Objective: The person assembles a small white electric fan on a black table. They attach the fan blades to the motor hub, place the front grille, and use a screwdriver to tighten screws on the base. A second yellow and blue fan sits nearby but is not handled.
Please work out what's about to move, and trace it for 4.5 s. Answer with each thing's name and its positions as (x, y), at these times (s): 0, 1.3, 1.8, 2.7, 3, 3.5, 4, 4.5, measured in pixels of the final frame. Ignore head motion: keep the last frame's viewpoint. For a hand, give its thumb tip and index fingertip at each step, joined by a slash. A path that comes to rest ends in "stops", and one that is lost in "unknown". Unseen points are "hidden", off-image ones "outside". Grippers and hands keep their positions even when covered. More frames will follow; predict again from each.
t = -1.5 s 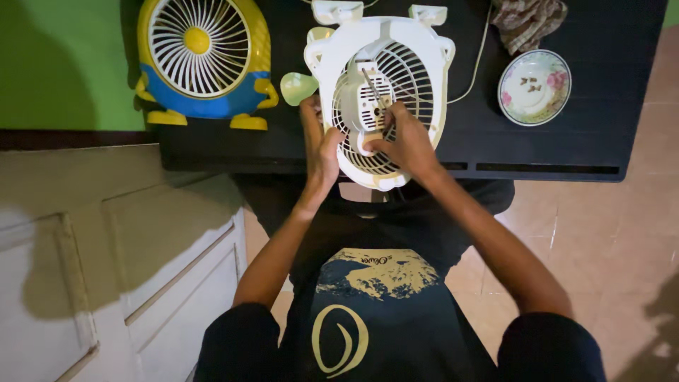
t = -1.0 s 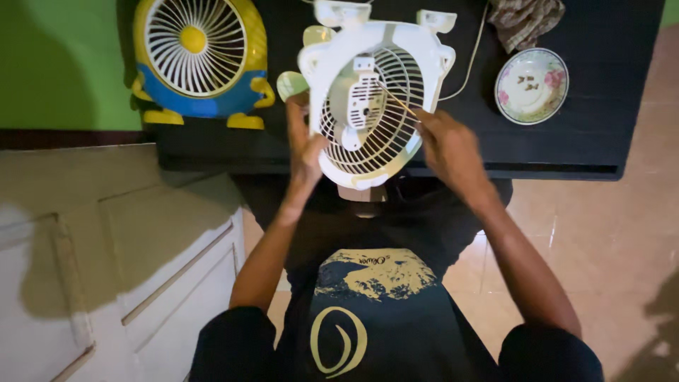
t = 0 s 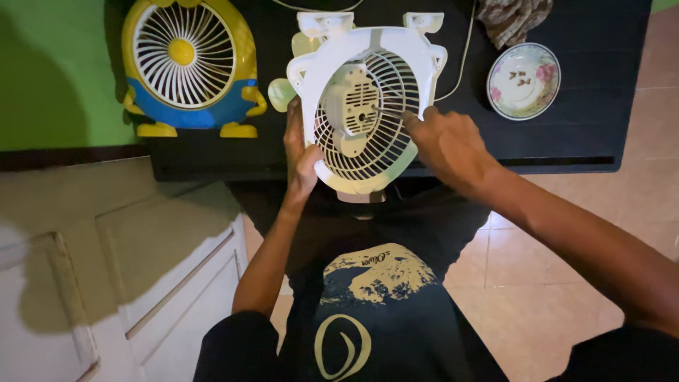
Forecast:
white fan body with motor: (363, 107) (389, 111) (380, 110) (375, 107) (377, 109) (388, 102) (396, 101) (390, 95)
screwdriver with orange handle: (403, 115) (418, 120) (423, 121) (393, 89) (398, 92) (410, 88) (425, 83) (421, 88)
left hand: (320, 146)/(318, 93) (343, 152)/(343, 101) (336, 143)/(334, 99) (334, 142)/(326, 95) (336, 141)/(326, 97) (345, 137)/(336, 93) (341, 131)/(340, 90) (389, 131)/(364, 73)
right hand: (423, 139)/(406, 113) (419, 126)/(419, 124) (444, 137)/(443, 131) (350, 128)/(386, 109) (353, 130)/(391, 112) (366, 127)/(404, 106) (382, 130)/(416, 105) (399, 118)/(421, 108)

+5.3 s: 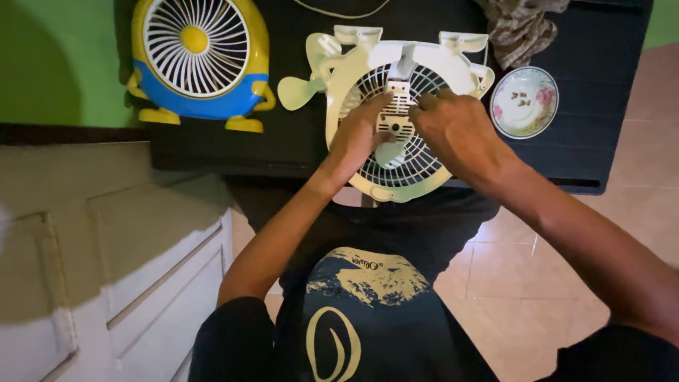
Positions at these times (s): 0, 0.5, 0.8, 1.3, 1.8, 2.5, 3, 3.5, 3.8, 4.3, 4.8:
left hand: (392, 139)/(391, 96) (396, 138)/(395, 95) (387, 131)/(394, 100) (396, 136)/(396, 99) (387, 119)/(392, 106) (387, 110)/(389, 113) stops
right hand: (436, 132)/(423, 120) (411, 133)/(414, 128) (402, 128)/(401, 122) (402, 125)/(397, 118) (399, 126)/(405, 128) (400, 123)/(399, 117) (403, 117)/(401, 111) (404, 120)/(399, 120) (398, 120)/(398, 109) (399, 123)/(396, 121) (397, 122)/(395, 113)

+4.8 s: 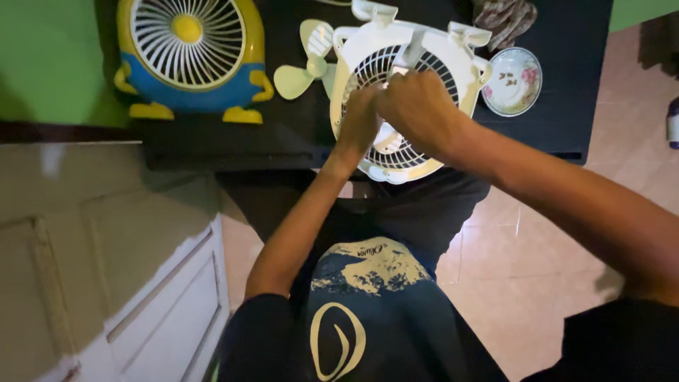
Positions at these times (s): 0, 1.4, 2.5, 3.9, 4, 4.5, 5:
white fan body with motor: (404, 100) (400, 105) (398, 103) (401, 101) (401, 103) (400, 92) (394, 85)
screwdriver with orange handle: hidden (431, 108) hidden (493, 92) (495, 97) (472, 142) (560, 132)
white three-blade fan propeller: (316, 67) (316, 67) (316, 67) (316, 67) (316, 67) (316, 67) (300, 62)
left hand: (385, 98)/(387, 98) (410, 122)/(407, 107) (409, 111)/(419, 98) (396, 135)/(403, 75) (394, 136)/(405, 76) (387, 123)/(430, 78) (309, 73)/(297, 33)
right hand: (398, 105)/(395, 96) (457, 122)/(454, 116) (426, 118)/(415, 112) (451, 110)/(491, 98) (448, 111)/(481, 105) (427, 146)/(444, 152) (541, 135)/(543, 135)

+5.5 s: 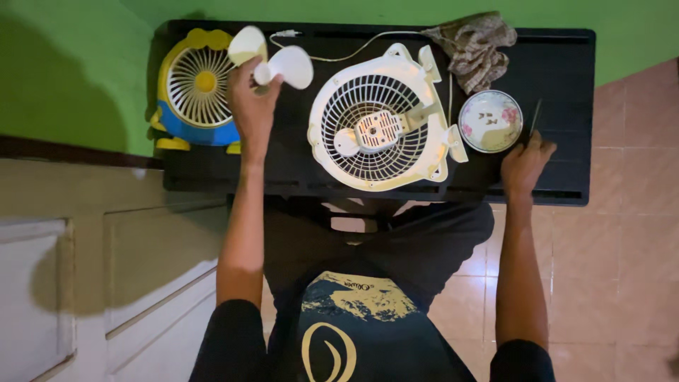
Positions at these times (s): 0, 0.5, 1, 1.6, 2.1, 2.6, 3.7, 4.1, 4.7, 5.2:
white three-blade fan propeller: (263, 72) (393, 122) (395, 134) (376, 134) (369, 124) (384, 117) (375, 121) (377, 122) (377, 125) (364, 118)
left hand: (284, 78)/(265, 57) (401, 142)/(395, 108) (384, 137)/(384, 109) (325, 119)/(310, 101) (326, 117)/(321, 103) (328, 119)/(325, 107) (327, 115)/(325, 103) (327, 111)/(327, 101) (326, 111)/(325, 98) (320, 77)/(323, 68)
right hand: (522, 147)/(534, 131) (411, 160)/(405, 128) (406, 143)/(402, 129) (395, 134)/(381, 115) (362, 137)/(365, 110) (389, 130)/(381, 104) (381, 134)/(377, 109) (379, 135)/(374, 111) (379, 130)/(381, 124) (433, 135)/(458, 116)

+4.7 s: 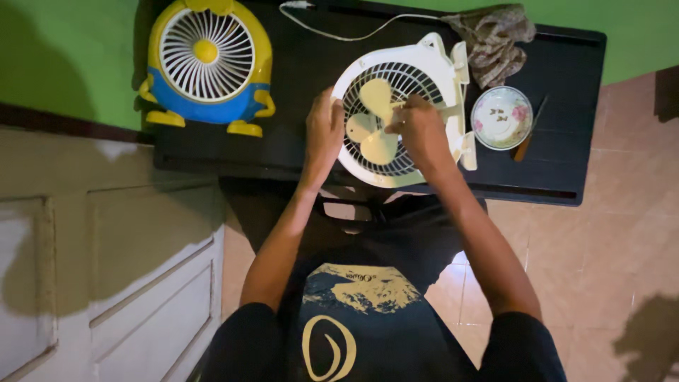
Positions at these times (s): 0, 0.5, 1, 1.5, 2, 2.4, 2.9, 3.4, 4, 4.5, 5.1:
white fan body with motor: (398, 116) (383, 115) (391, 115) (386, 116) (386, 124) (386, 124) (386, 124) (386, 124) (386, 124) (393, 121) (392, 119)
white three-blade fan propeller: (390, 120) (379, 112) (386, 112) (379, 113) (383, 113) stops
yellow and blue fan front grille: (206, 52) (206, 52) (206, 52) (201, 65) (161, 47) (380, 79) (388, 95) (382, 96) (383, 104) stops
left hand: (338, 101)/(337, 87) (336, 65)/(338, 55) (208, 59)/(162, 43) (175, 76)/(157, 78) (119, 92)/(113, 89) (342, 128)/(333, 117) (352, 141)/(336, 128) (338, 130)/(308, 110) (339, 144)/(307, 123) (327, 52)/(311, 35) (361, 79)/(338, 44)
right hand: (392, 125)/(395, 118) (447, 134)/(474, 116) (416, 174)/(407, 162) (392, 182)/(384, 170) (417, 200)/(403, 191) (456, 122)/(469, 95) (442, 144)/(459, 123) (435, 152)/(457, 134) (451, 155)/(443, 146) (449, 160)/(465, 128) (440, 157)/(471, 129)

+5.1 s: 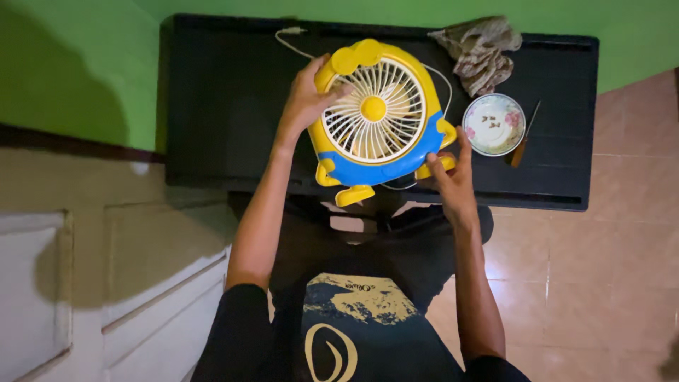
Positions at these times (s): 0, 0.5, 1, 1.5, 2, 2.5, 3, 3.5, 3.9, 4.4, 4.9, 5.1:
white fan body with motor: (377, 121) (376, 124) (376, 125) (376, 126) (376, 122) (391, 90) (354, 118) (355, 109) (361, 108) (358, 112) stops
white three-blade fan propeller: (375, 116) (374, 117) (375, 119) (376, 120) (376, 117) (364, 121) (350, 124) (349, 119) (352, 118) (351, 120) stops
yellow and blue fan front grille: (373, 108) (374, 109) (376, 113) (378, 113) (378, 109) (351, 125) (336, 154) (345, 114) (350, 112) (344, 112) stops
left hand: (351, 87)/(331, 58) (336, 79)/(330, 67) (337, 76)/(331, 58) (330, 77)/(339, 62) (339, 78)/(334, 57) (290, 55)/(317, 53) (303, 76)/(309, 69) (303, 83)/(310, 72) (300, 82)/(311, 84) (339, 162)/(333, 144) (341, 171)/(336, 151) (341, 171)/(333, 153)
right hand: (431, 158)/(462, 131) (432, 161)/(459, 135) (429, 164)/(455, 135) (430, 167)/(453, 138) (432, 164)/(427, 152) (418, 182)/(425, 170) (411, 180)/(400, 163) (399, 173)/(420, 144) (408, 166)/(414, 158) (408, 170)/(409, 162) (496, 131)/(501, 126) (495, 131)/(498, 130)

